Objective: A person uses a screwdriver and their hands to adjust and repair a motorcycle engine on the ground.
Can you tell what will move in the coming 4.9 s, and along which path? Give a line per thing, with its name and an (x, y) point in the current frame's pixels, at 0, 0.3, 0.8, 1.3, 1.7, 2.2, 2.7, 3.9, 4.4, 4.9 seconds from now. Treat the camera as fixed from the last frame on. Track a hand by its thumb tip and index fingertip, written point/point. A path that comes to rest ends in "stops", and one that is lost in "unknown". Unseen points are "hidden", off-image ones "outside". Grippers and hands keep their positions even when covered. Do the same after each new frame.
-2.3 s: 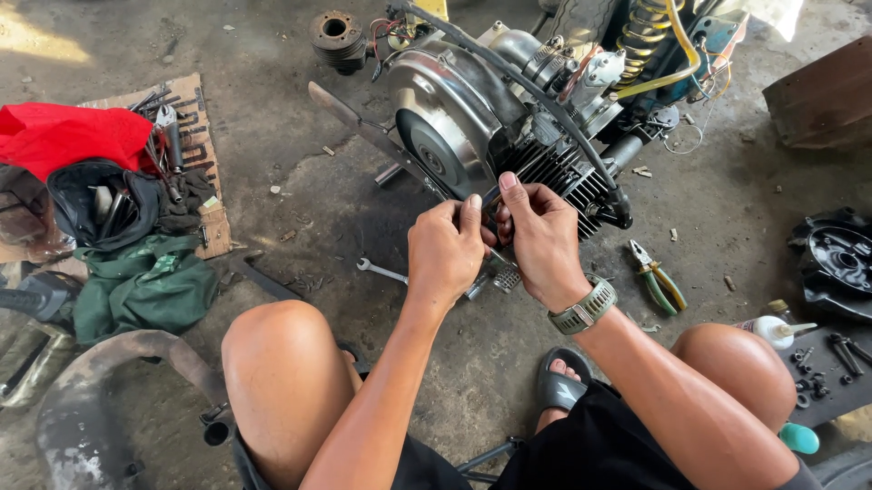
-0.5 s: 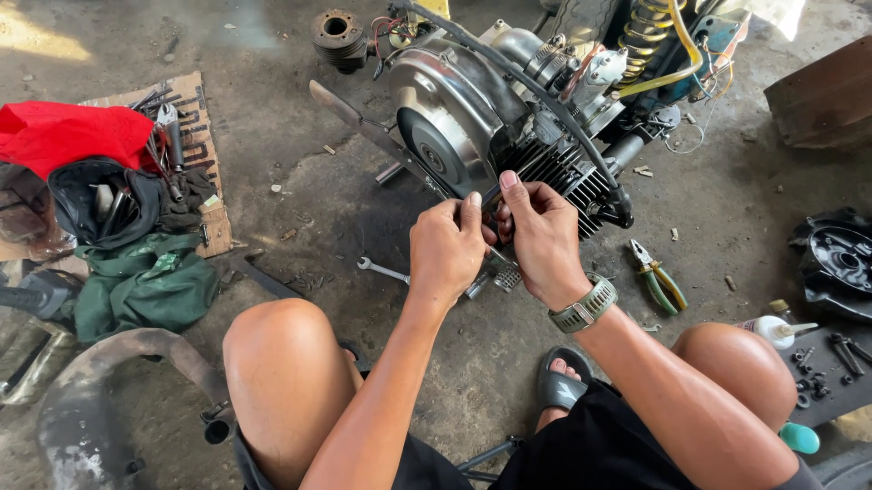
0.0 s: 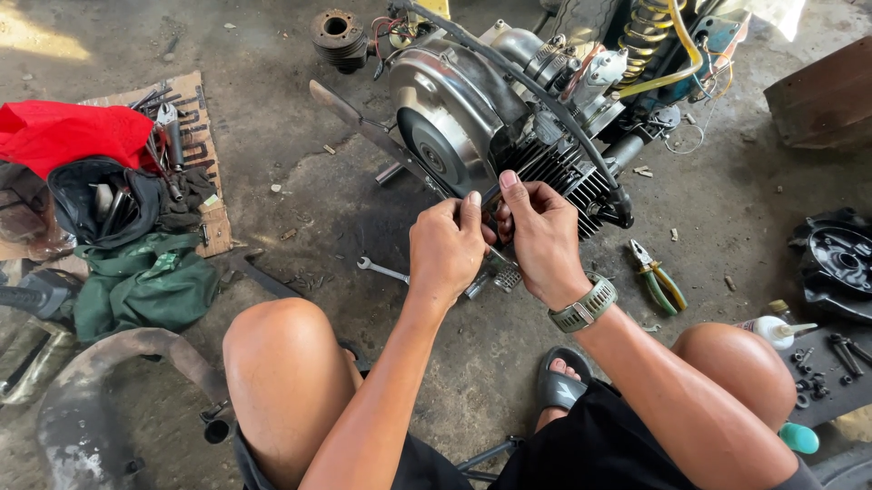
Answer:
small black-handled screwdriver: (490, 195) (489, 194) (467, 190) (405, 158) (368, 147) (505, 210) (513, 193) (489, 214) (482, 212) (479, 212)
left hand: (476, 195)/(492, 229) (475, 195)/(490, 229) (433, 204)/(446, 237) (362, 188)/(391, 230) (329, 186)/(365, 224) (485, 235)/(485, 240) (497, 223)/(488, 216) (463, 237)/(457, 225) (455, 237)/(448, 225) (452, 236)/(446, 224)
right hand: (508, 172)/(501, 201) (509, 172)/(502, 200) (511, 194)/(500, 221) (648, 110)/(660, 48) (605, 119)/(595, 52) (612, 124)/(602, 56) (617, 114)/(602, 54) (570, 130)/(582, 130) stops

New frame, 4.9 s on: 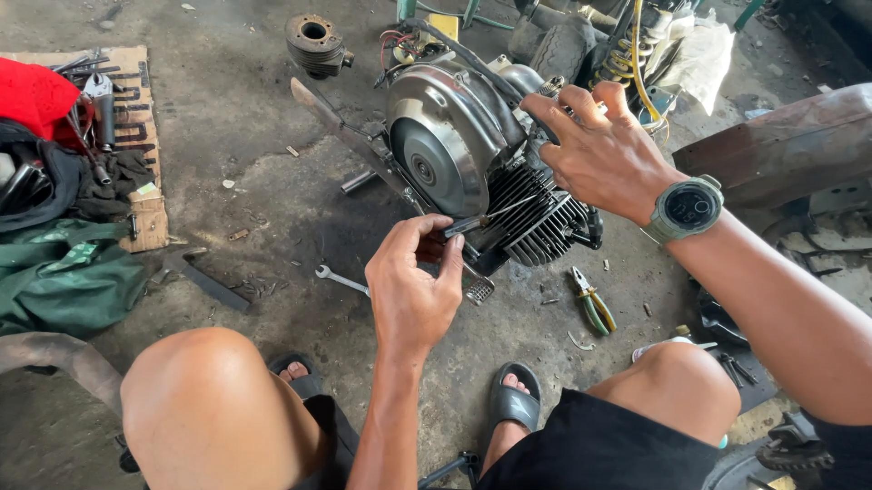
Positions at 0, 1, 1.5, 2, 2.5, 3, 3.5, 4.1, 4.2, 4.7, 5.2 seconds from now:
small black-handled screwdriver: (485, 218) (489, 234) (493, 245) (505, 264) stops
left hand: (457, 238)/(452, 226) (463, 251)/(459, 239) (469, 258)/(466, 248) (482, 274)/(480, 263) stops

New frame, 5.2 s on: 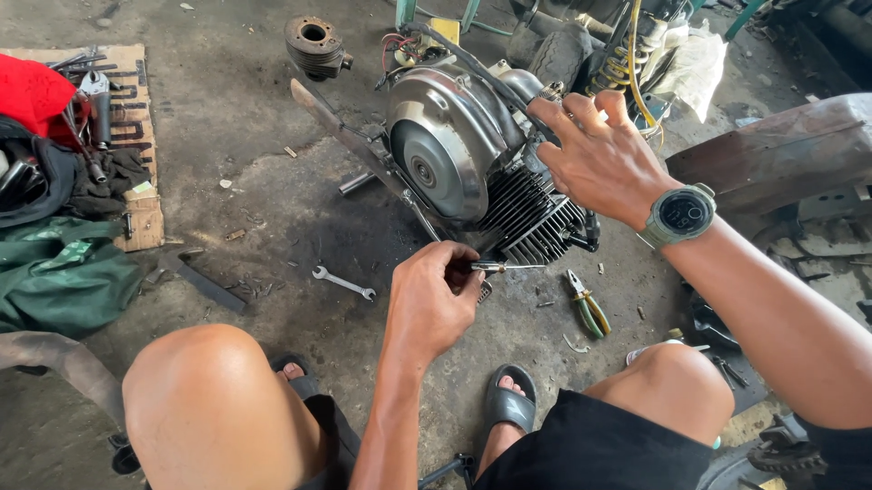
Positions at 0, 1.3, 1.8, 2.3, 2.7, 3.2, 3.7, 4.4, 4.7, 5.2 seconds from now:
small black-handled screwdriver: (503, 267) (499, 266) (497, 264) (480, 252) (459, 231) (422, 200) (412, 196) stops
left hand: (482, 275)/(479, 264) (478, 275)/(475, 264) (474, 274)/(473, 261) (455, 263)/(453, 253) (430, 248)/(428, 238) (390, 228)/(381, 216) (383, 226)/(373, 215) stops
right hand: (554, 159)/(566, 160) (554, 156)/(566, 160) (551, 169)/(561, 156) (615, 139)/(598, 105) (600, 157)/(594, 101) (584, 161)/(582, 107) (597, 147)/(588, 99) (587, 153)/(588, 100) (594, 145)/(587, 99) (589, 146)/(587, 100)

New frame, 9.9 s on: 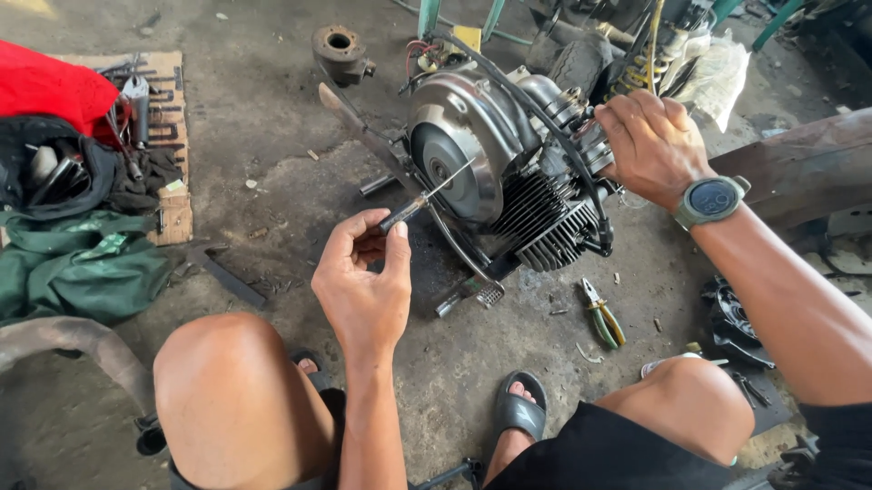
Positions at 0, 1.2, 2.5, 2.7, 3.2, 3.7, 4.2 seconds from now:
small black-handled screwdriver: (425, 197) (427, 197) (426, 197) (428, 197) (426, 197) (423, 197) (438, 213)
right hand: (601, 157)/(603, 108) (600, 148)/(601, 110) (600, 163)/(602, 109) (598, 156)/(601, 110) (600, 161)/(601, 108) (630, 160)/(641, 93) (804, 203)/(822, 176)

